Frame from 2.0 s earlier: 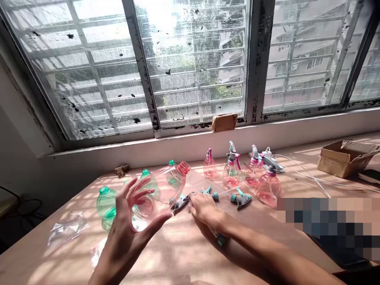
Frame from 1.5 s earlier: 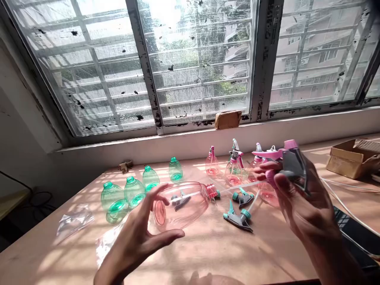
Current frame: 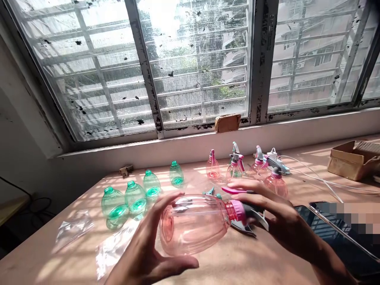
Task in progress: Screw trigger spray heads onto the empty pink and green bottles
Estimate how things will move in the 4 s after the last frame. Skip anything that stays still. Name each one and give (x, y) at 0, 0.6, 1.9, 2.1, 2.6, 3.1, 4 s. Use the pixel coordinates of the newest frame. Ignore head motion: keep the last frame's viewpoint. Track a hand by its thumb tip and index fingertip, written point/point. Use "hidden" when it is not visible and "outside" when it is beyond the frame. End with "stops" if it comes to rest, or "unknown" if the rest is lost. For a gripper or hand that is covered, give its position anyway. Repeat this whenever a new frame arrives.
pink translucent bottle: (195, 223) (199, 207) (204, 215) (205, 218) (201, 209) (192, 229) (176, 219)
pink and grey spray head: (246, 206) (249, 210) (251, 207) (248, 204) (252, 217) (240, 254) (218, 223)
left hand: (189, 261)/(173, 196) (158, 232)/(164, 191) (198, 241)/(182, 190) (206, 257)/(190, 193) (188, 215)/(188, 186) (157, 209)/(184, 190) (127, 221)/(153, 194)
right hand: (241, 218)/(232, 202) (241, 213)/(236, 214) (242, 198)/(236, 202) (238, 191)/(240, 205) (249, 216)/(237, 209) (242, 280)/(224, 234) (219, 209)/(206, 216)

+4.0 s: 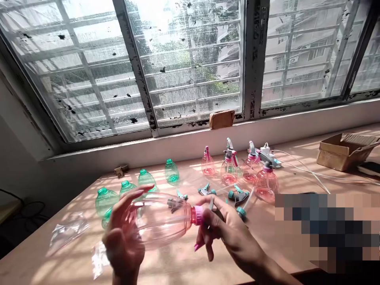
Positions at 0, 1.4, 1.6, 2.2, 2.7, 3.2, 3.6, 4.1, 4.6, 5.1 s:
pink translucent bottle: (161, 219) (197, 176) stops
pink and grey spray head: (207, 220) (195, 161) stops
green translucent bottle: (106, 203) hidden (112, 197) (158, 208) (174, 210) (178, 223) (177, 226) (177, 225) (181, 216) (180, 227)
teal and grey spray head: (177, 201) (176, 202) (176, 213) (259, 186) (245, 193) (237, 206) (222, 210) (234, 222) (233, 212) (234, 221)
right hand: (207, 207)/(197, 214) (171, 217)/(168, 206) (175, 226)/(170, 222) (258, 176)/(254, 178) (245, 183)/(241, 185) (234, 214)/(230, 202) (232, 218)/(220, 218) (226, 209)/(223, 211) (230, 212)/(223, 202) (231, 231)/(224, 216)

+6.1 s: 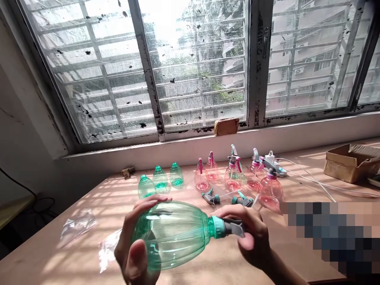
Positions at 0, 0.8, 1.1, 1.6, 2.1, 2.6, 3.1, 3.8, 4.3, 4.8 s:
green translucent bottle: (173, 235) (195, 203) (190, 198) (187, 185) (182, 187) stops
green translucent bottle: (146, 188) (146, 188) (146, 188) (146, 188) (147, 190) (180, 188) (205, 202) (206, 205) (205, 204) (203, 200)
teal and grey spray head: (227, 227) (218, 195) (199, 178) (184, 165) (182, 168) stops
teal and grey spray head: (238, 222) (238, 222) (238, 222) (238, 222) (231, 221) (258, 163) (268, 160) (221, 179) (225, 186) (232, 204)
left hand: (135, 233)/(155, 207) (196, 218)/(193, 192) (188, 204)/(180, 191) (181, 186)/(177, 181) (148, 187)/(142, 185) (185, 197)/(173, 176) (210, 220)/(202, 188) (211, 223)/(204, 190) (211, 222)/(204, 191) (204, 209)/(202, 189)
right hand: (242, 246)/(215, 219) (225, 203)/(218, 183) (239, 210)/(228, 199) (254, 218)/(233, 212) (244, 221)/(221, 208) (258, 181)/(266, 156) (266, 175)/(282, 156) (225, 194)/(219, 177) (223, 196)/(219, 180) (224, 193)/(240, 211)

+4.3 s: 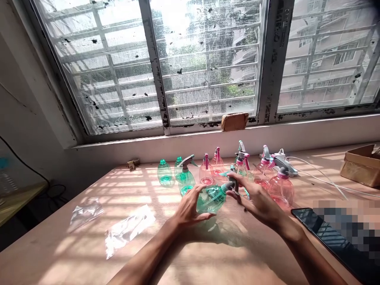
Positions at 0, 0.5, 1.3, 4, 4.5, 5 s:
green translucent bottle: (210, 199) (208, 195) (208, 196) (166, 179) stops
green translucent bottle: (164, 173) (164, 173) (164, 173) hidden (131, 190) (165, 215)
teal and grey spray head: (232, 182) (239, 201) (238, 196) (162, 165) stops
teal and grey spray head: hidden hidden hidden (235, 193) (265, 181) (272, 183)
left hand: (215, 217)/(209, 185) (208, 204)/(207, 183) (211, 211)/(205, 182) unknown
right hand: (229, 192)/(225, 176) (230, 189)/(246, 209) (243, 195)/(231, 184) (242, 200)/(232, 187) (271, 172)/(261, 166) (282, 176)/(272, 169)

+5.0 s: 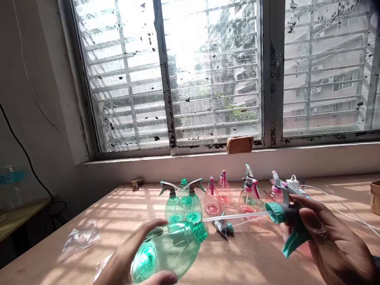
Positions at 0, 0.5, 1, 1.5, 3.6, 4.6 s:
green translucent bottle: (168, 251) (191, 249) (189, 255) (191, 254) (198, 247) (197, 269)
teal and grey spray head: (290, 220) (252, 238) (245, 243) (247, 246) (250, 244) (248, 259)
left hand: (166, 270)/(164, 222) (194, 269)/(186, 220) outside/(187, 216) (200, 279)/(182, 219) (180, 250)/(185, 218) outside/(177, 225)
right hand: (300, 213)/(287, 202) (261, 230)/(249, 221) (258, 245)/(242, 239) (254, 252)/(240, 240) (240, 242)/(232, 239) (252, 235)/(234, 249)

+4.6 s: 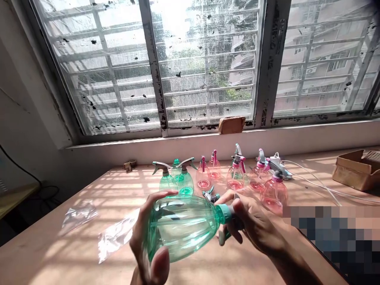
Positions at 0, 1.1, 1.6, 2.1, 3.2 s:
green translucent bottle: (183, 227) (184, 224) (258, 204) (251, 197) (252, 197)
green translucent bottle: (176, 169) (176, 169) (176, 169) hidden (191, 222)
teal and grey spray head: (229, 219) (230, 216) (255, 178) (253, 174) (255, 176)
left hand: (162, 243)/(166, 196) (160, 238)/(168, 197) (185, 153)/(184, 152) unknown
right hand: (234, 200)/(218, 212) (232, 185)/(215, 202) (253, 178)/(250, 180) (254, 176)/(253, 177) (212, 229)/(207, 211)

